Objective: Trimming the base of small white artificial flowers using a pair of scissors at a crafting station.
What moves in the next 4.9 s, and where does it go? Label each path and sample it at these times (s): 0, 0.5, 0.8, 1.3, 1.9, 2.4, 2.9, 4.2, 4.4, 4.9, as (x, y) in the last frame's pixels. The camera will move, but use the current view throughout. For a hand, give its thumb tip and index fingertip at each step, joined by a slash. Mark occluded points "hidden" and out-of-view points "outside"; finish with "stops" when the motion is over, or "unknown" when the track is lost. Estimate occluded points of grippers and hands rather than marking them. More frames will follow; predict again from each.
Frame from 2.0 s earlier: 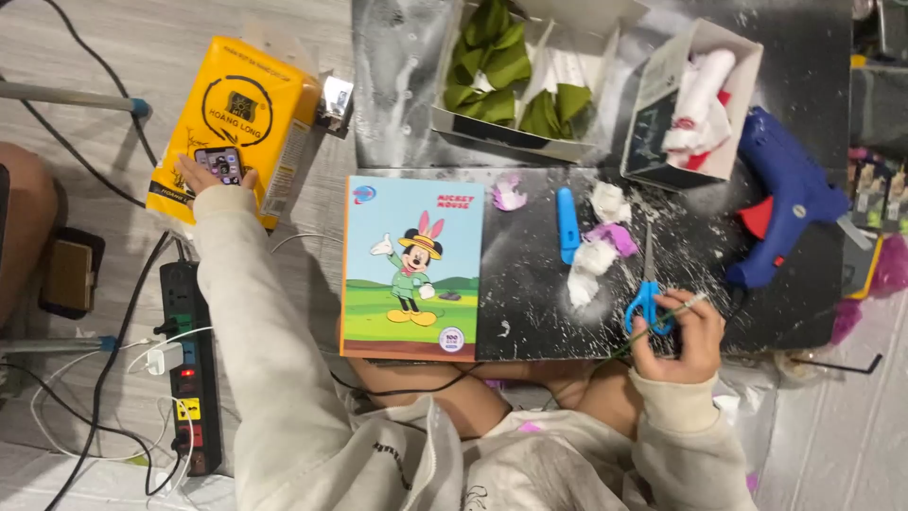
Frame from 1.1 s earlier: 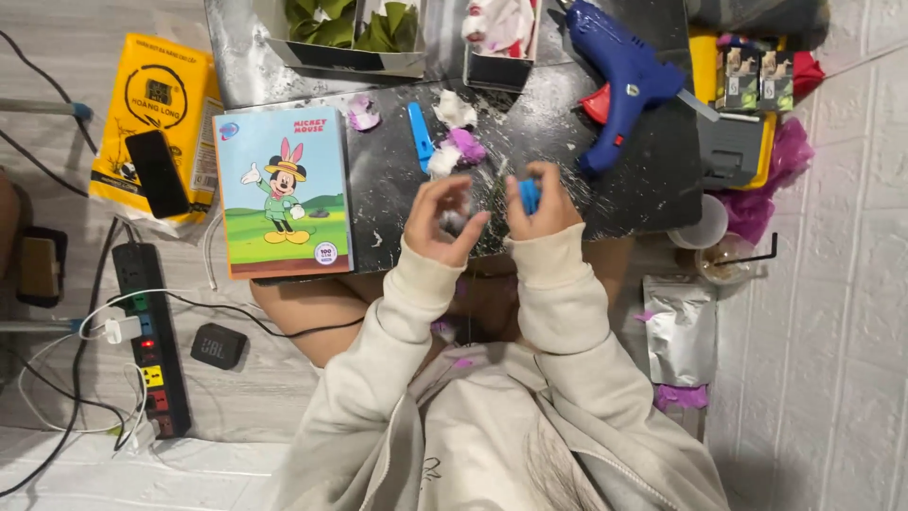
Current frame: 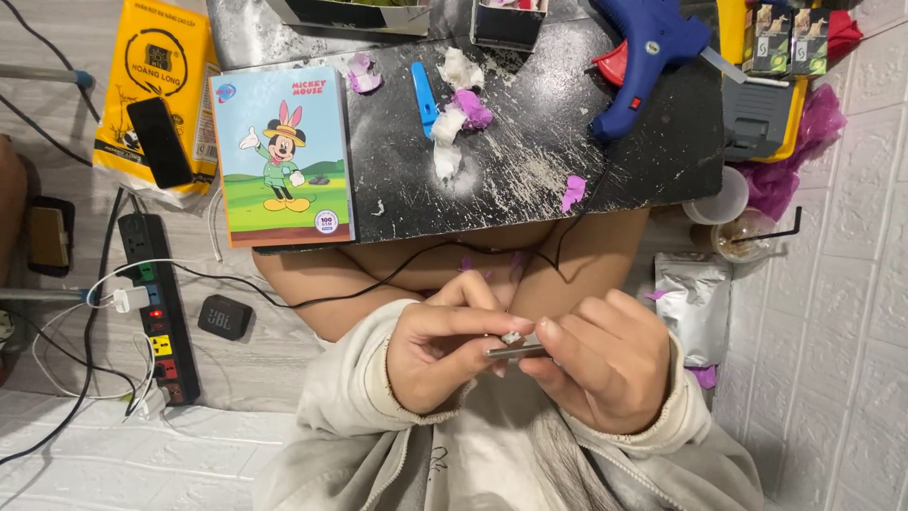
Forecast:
blue-handled scissors: (536, 349) (535, 339) (531, 338) (544, 295) (562, 321) (555, 307) (543, 311) (532, 320) (524, 319) (516, 311)
thin green stem with small white flower tip: (511, 338) (513, 331) (518, 331) (482, 315) (485, 310) (482, 311) (468, 323) (477, 332) (470, 324) (471, 313)
left hand: (493, 349)/(518, 326) (501, 347)/(517, 316) (506, 351)/(511, 322) (480, 326)/(491, 304) (486, 340)/(491, 285) (481, 329)/(485, 295) (483, 339)/(479, 302) (486, 340)/(486, 309) (478, 337)/(475, 309) (470, 328)/(474, 300)
right hand: (522, 356)/(534, 318) (535, 330)/(530, 308) (527, 333)/(546, 325) (562, 293)/(585, 292) (536, 334)/(620, 246) (528, 326)/(624, 242) (513, 327)/(593, 241) (503, 320)/(582, 256) (497, 322)/(563, 256) (495, 319)/(541, 263)

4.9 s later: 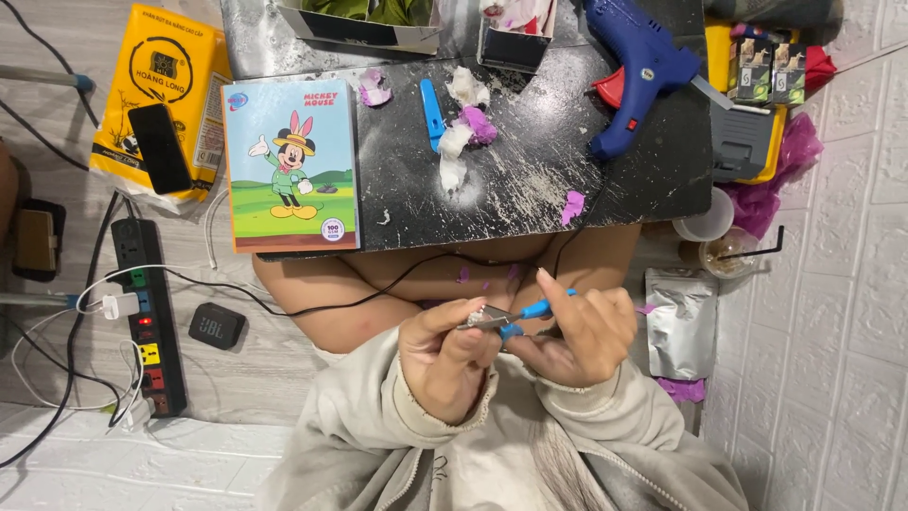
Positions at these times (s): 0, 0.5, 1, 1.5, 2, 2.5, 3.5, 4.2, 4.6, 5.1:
blue-handled scissors: (516, 317) (518, 311) (517, 315) (515, 309) (515, 313) (531, 326) (536, 312) (546, 321) stops
thin green stem with small white flower tip: (474, 317) (468, 303) (470, 311) (462, 308) (468, 312) (462, 317) (490, 308) (481, 322) stops
left hand: (473, 332)/(477, 304) (467, 318)/(467, 284) (470, 325)/(474, 295) (465, 325)/(461, 292) (477, 331)/(467, 298) (466, 334)/(468, 293) (483, 343)/(491, 294) (483, 351)/(478, 303) stops
right hand: (496, 324)/(540, 272) (515, 292)/(546, 276) (513, 296)/(530, 272) (505, 295)/(527, 266) (499, 311)/(526, 271) (530, 307)/(542, 282) (528, 300)/(532, 271) (538, 296)/(557, 275) (559, 299)/(563, 278) (560, 283)/(561, 277)

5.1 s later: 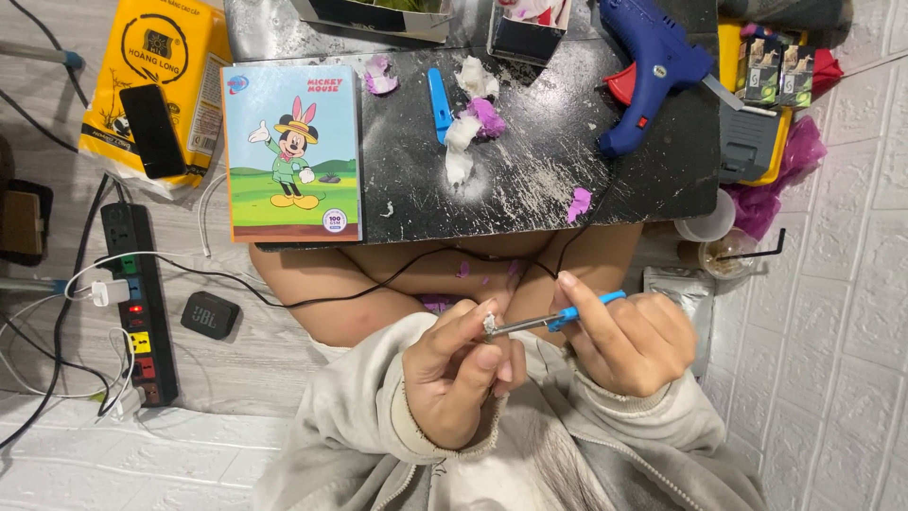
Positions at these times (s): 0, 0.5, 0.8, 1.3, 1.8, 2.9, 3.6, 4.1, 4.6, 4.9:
blue-handled scissors: (555, 319) (576, 318) (565, 328) (573, 316) (564, 281) (541, 329) (547, 322) (551, 314) (543, 302) (537, 298)
left hand: (493, 352)/(491, 306) (494, 353)/(493, 310) (496, 359)/(490, 315) (503, 365)/(498, 319) (477, 346)/(495, 310) (490, 349)/(497, 330) (489, 348)/(499, 325) (492, 348)/(497, 321) (483, 345)/(476, 323) (481, 338)/(483, 316)
right hand: (569, 283)/(571, 277) (535, 309)/(563, 265) (560, 284)/(578, 268) (591, 277)/(591, 266) (537, 290)/(556, 254) (546, 308)/(546, 272) (555, 311)/(557, 265) (550, 280)/(562, 253) (550, 284)/(545, 241) (551, 279)/(538, 237)

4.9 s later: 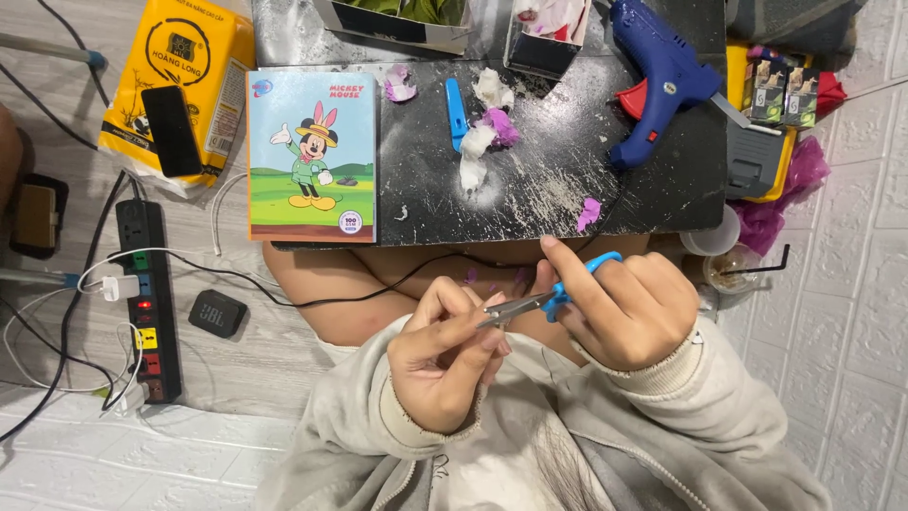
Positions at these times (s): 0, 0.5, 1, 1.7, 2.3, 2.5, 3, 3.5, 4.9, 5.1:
blue-handled scissors: (549, 298) (565, 290) (509, 290) (488, 344) (467, 335) (474, 320) (490, 306) (486, 302) stops
thin green stem with small white flower tip: (492, 317) (505, 310) (434, 297) (421, 336) (397, 324) (462, 277) (533, 227) (539, 217) (504, 208) (485, 142)
left hand: (495, 335)/(499, 312) (500, 330)/(503, 304) (423, 297)/(438, 266) (425, 340)/(433, 305) (293, 262)/(295, 243) (284, 184)/(329, 139) unknown
right hand: (562, 280)/(552, 239) (566, 262)/(559, 239) (490, 347)/(465, 292) (455, 364)/(472, 367) (460, 361)/(460, 358) (463, 342)/(463, 345) (473, 320)/(474, 325) (472, 316)/(472, 321) (464, 317)/(465, 319) (471, 293)/(467, 296)

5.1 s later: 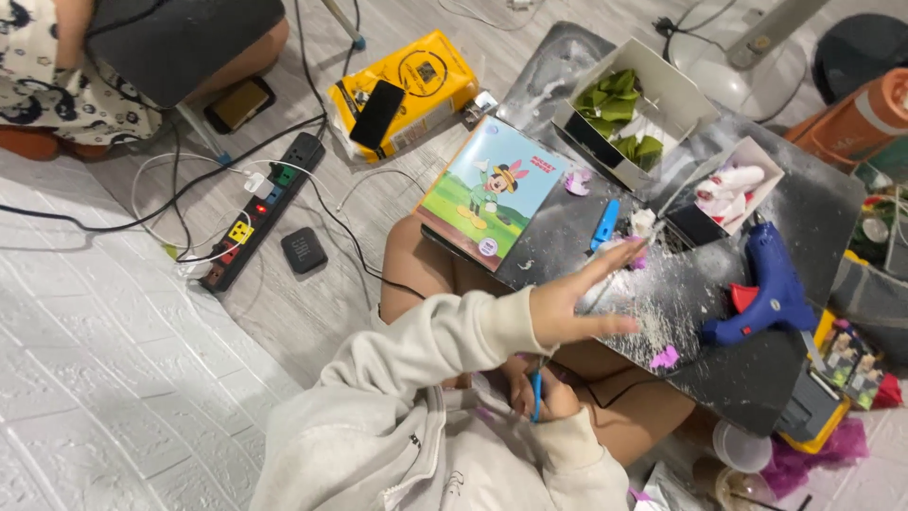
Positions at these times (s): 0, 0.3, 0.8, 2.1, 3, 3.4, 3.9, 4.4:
blue-handled scissors: (536, 390) (525, 404) (580, 411) (630, 386) (639, 403) (635, 396) (632, 393) (644, 407)
thin green stem with small white flower tip: (613, 273) (575, 333) (540, 315) (593, 362) (601, 375) (599, 366) (609, 368) (608, 380)
left hand: (623, 324)/(637, 239) (593, 309)/(622, 298) (533, 317)/(554, 292) (570, 376)/(600, 350) (598, 391)/(613, 367) (598, 375)/(606, 357) (606, 380)/(619, 361) (610, 400)/(615, 377)
right hand: (529, 379)/(522, 379) (495, 416)/(511, 398) (568, 436)/(586, 404) (625, 398)/(657, 354) (624, 413)/(674, 375) (622, 402)/(674, 370) (611, 411)/(659, 366) (618, 414)/(677, 380)

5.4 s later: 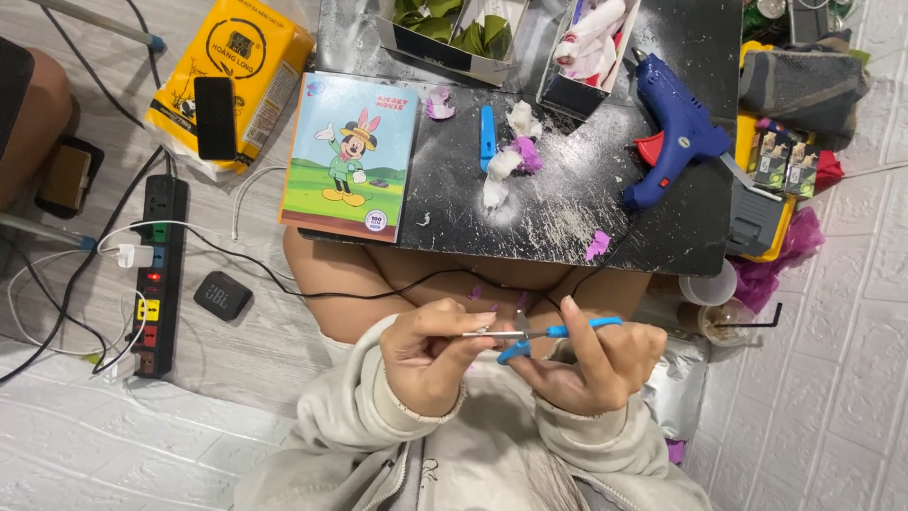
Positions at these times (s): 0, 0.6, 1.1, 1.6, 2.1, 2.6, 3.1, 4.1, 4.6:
blue-handled scissors: (536, 335) (534, 342) (520, 332) (530, 342) (523, 312) (525, 321) (523, 332) (525, 331) (530, 318)
thin green stem with small white flower tip: (481, 329) (486, 346) (477, 335) (431, 312) (460, 312) (456, 317) (451, 337) (472, 335) (469, 311)
left hand: (490, 343)/(481, 325) (500, 359)/(485, 344) (495, 350)/(475, 331) (421, 319)/(439, 298) (451, 333)/(469, 304) (454, 338)/(461, 305) (464, 346)/(456, 328) (482, 348)/(468, 326) (476, 331)/(477, 301)
right hand: (502, 347)/(566, 297) (498, 351)/(554, 304) (489, 348)/(541, 294) (495, 352)/(526, 296) (510, 340)/(536, 278) (513, 335)/(537, 294) (502, 347)/(549, 294) (494, 349)/(544, 292) (531, 309)/(559, 281)

